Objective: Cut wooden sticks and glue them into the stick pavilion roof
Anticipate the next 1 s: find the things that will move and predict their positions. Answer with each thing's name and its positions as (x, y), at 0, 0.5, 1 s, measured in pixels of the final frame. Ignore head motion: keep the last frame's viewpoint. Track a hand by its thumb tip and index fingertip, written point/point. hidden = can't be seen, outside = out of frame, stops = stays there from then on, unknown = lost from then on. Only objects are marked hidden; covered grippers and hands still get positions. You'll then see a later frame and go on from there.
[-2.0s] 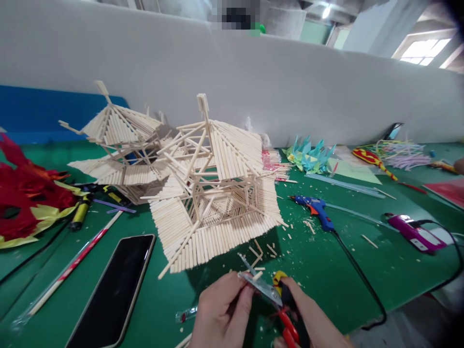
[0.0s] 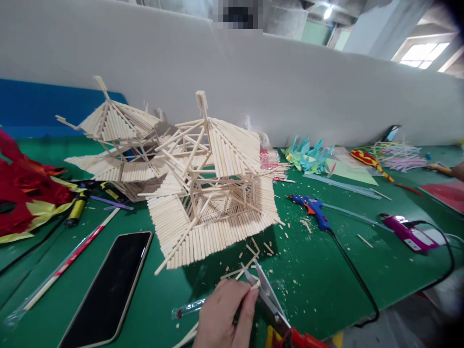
red and yellow handled scissors: hidden (302, 277) (306, 266)
short wooden stick piece: (255, 285) (244, 272) (255, 279)
left hand: (250, 295)/(258, 299) (241, 284)/(249, 280) (250, 290)/(260, 289)

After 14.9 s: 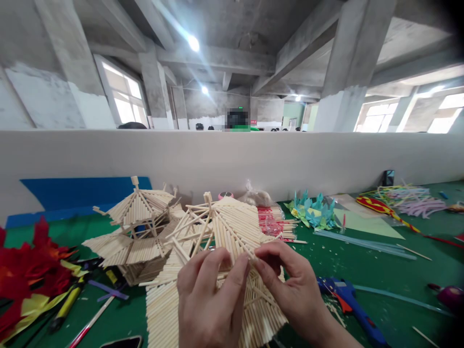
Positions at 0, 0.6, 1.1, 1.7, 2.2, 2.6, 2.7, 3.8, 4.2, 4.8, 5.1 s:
left hand: (235, 274)/(244, 256) (238, 268)/(247, 254) (237, 268)/(245, 254) (226, 280)/(233, 269) unknown
right hand: (257, 263)/(255, 262) (258, 263)/(257, 263) (257, 263)/(255, 261) (259, 263)/(255, 262) (269, 264)/(271, 242) (372, 321)/(380, 335) (376, 332)/(386, 347) outside outside outside outside

